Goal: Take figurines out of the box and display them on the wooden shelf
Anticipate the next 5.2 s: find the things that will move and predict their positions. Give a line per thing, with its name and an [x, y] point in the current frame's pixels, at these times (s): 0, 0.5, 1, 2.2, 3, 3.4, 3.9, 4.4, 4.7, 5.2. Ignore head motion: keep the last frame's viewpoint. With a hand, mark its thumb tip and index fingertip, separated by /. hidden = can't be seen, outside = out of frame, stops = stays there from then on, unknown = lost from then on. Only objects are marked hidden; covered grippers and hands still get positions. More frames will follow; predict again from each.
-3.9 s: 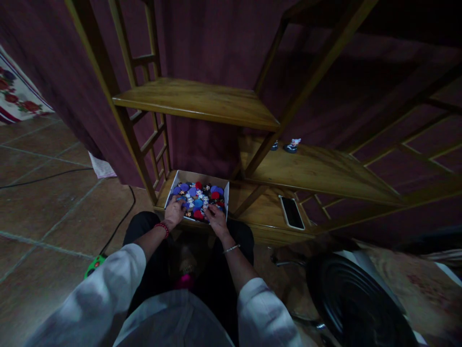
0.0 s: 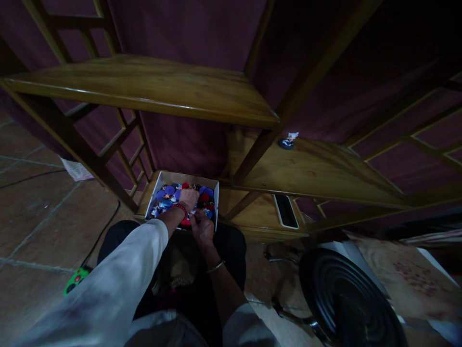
left hand: [194, 196]/[194, 198] [194, 195]/[195, 196] [192, 195]/[194, 193] [189, 196]/[190, 193] [179, 203]/[182, 197] [180, 208]/[181, 204] unknown

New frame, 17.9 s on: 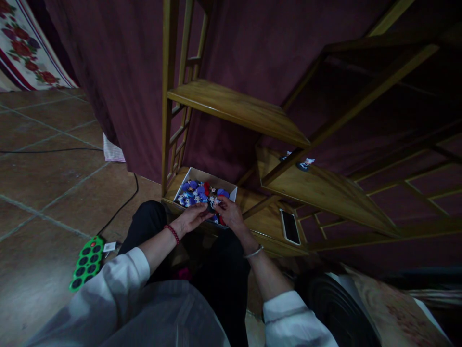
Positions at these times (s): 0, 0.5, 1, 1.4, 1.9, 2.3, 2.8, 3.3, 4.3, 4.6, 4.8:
small white cat figurine on dark base: [214, 204] [214, 205] [214, 205] [215, 208] [216, 210] [215, 211] [215, 207] [217, 207] [228, 205] [237, 206] [246, 206]
left hand: [208, 206]/[206, 205] [209, 207]/[207, 205] [209, 208]/[208, 208] [210, 211]/[208, 211] [210, 213]/[208, 213] [209, 214]/[208, 213] [210, 208]/[210, 207] [213, 210]/[213, 209] [226, 207]/[229, 203] [234, 207]/[237, 204] [242, 207]/[245, 204]
right hand: [214, 206]/[214, 200] [214, 205]/[214, 199] [215, 206]/[214, 200] [215, 210]/[214, 204] [216, 212]/[214, 206] [215, 213]/[212, 208] [217, 208]/[214, 202] [219, 210]/[217, 202] [232, 209]/[230, 204] [241, 211]/[238, 206] [249, 214]/[245, 205]

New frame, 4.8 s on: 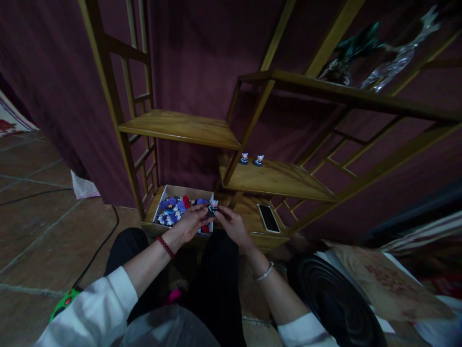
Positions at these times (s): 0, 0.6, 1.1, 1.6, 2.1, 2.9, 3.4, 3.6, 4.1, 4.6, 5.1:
small white cat figurine on dark base: [213, 207] [236, 208] [248, 207] [261, 200] [275, 192] [281, 185] [283, 180] [285, 178] [289, 175] [287, 172] [285, 168]
left hand: [209, 209]/[211, 206] [231, 210]/[234, 205] [244, 210]/[245, 206] [259, 203]/[258, 199] [275, 195]/[278, 193] [277, 188]/[283, 187] [278, 186]/[283, 183] [279, 186]/[285, 182] [283, 188]/[292, 183] [283, 184]/[287, 180] [284, 181]/[284, 173]
right hand: [216, 214]/[213, 207] [235, 219]/[234, 207] [248, 218]/[248, 207] [262, 211]/[262, 200] [275, 202]/[274, 193] [281, 194]/[280, 188] [284, 187]/[282, 183] [286, 185]/[284, 181] [287, 183]/[287, 178] [286, 179]/[285, 175] [284, 174]/[282, 171]

